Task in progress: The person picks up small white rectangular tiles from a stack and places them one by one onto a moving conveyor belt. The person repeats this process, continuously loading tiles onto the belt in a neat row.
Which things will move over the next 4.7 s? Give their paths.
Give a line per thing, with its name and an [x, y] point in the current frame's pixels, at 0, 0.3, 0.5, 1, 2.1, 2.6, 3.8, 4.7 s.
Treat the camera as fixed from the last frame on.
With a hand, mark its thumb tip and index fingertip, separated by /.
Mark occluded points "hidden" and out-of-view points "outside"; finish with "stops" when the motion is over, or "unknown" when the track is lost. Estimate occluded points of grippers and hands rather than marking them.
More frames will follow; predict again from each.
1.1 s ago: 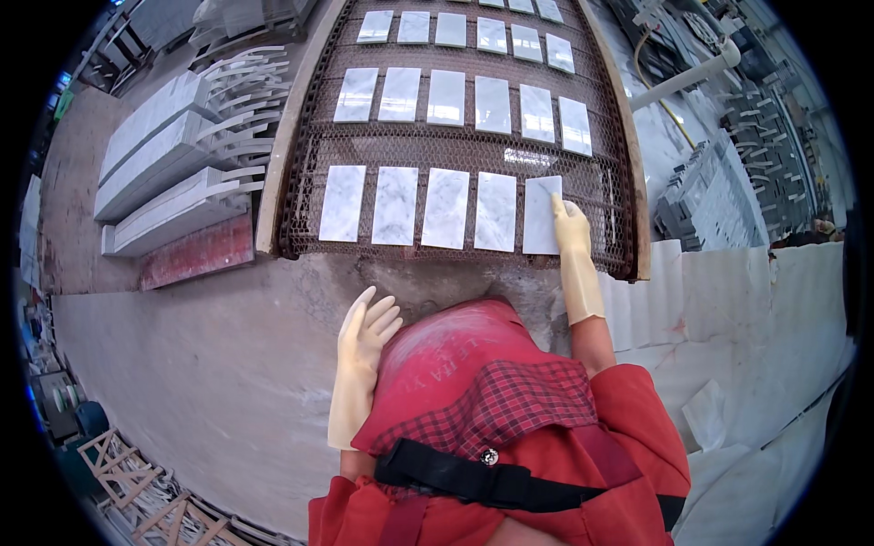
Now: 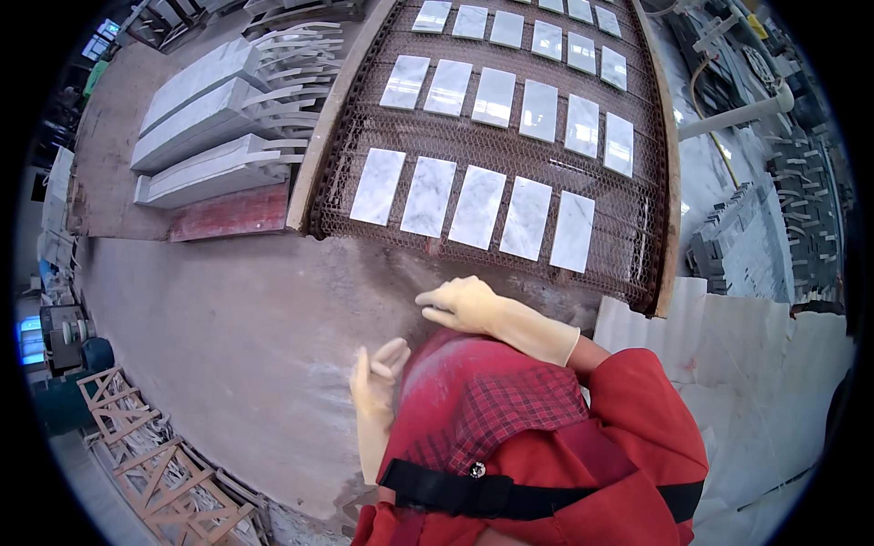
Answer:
small stack of white tiles: [143, 190] [143, 190] [143, 190] [143, 190] [143, 190] [143, 190] [150, 176] [168, 223]
long white foam strip: hidden hidden hidden hidden [199, 178] [199, 178] [199, 178] [217, 183]
left hand: [359, 350]/[383, 374] [382, 367]/[405, 391] [365, 365]/[386, 385] [233, 341]/[244, 336] [149, 258]/[158, 255] [148, 191]/[147, 195] [152, 184]/[145, 183] [160, 218]/[171, 225]
right hand: [428, 314]/[423, 303] [427, 333]/[422, 325] [413, 323]/[410, 315] [284, 283]/[286, 276] [174, 228]/[178, 226] [184, 187]/[192, 186] [185, 168]/[190, 152] [205, 172]/[200, 160]

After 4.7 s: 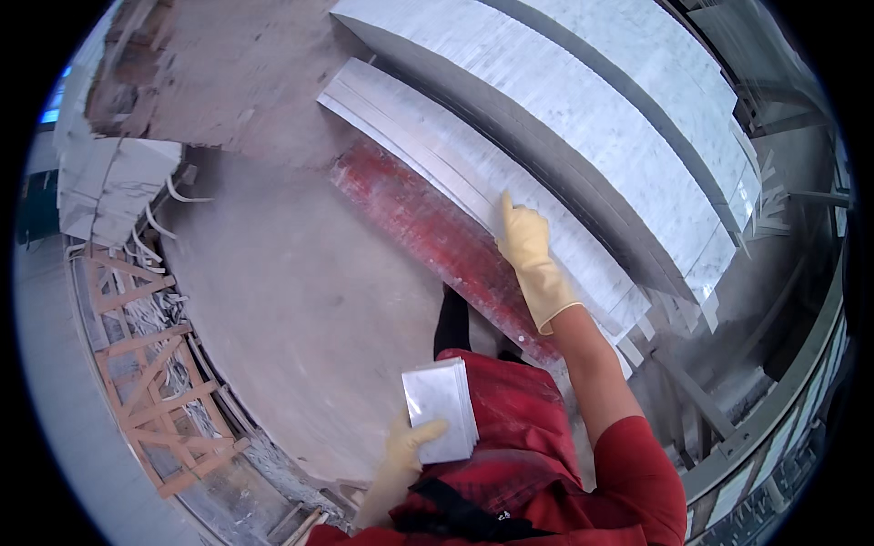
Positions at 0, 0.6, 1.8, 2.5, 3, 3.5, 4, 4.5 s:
small stack of white tiles: [440, 408] [467, 479] outside outside outside outside outside outside
long white foam strip: [481, 207] [482, 237] [649, 438] [757, 360] [738, 333] [738, 333] hidden hidden
left hand: [441, 425]/[435, 396] [468, 497]/[466, 461] outside/[459, 537] outside outside outside outside outside
right hand: [506, 236]/[508, 196] [540, 331]/[534, 322] outside unknown

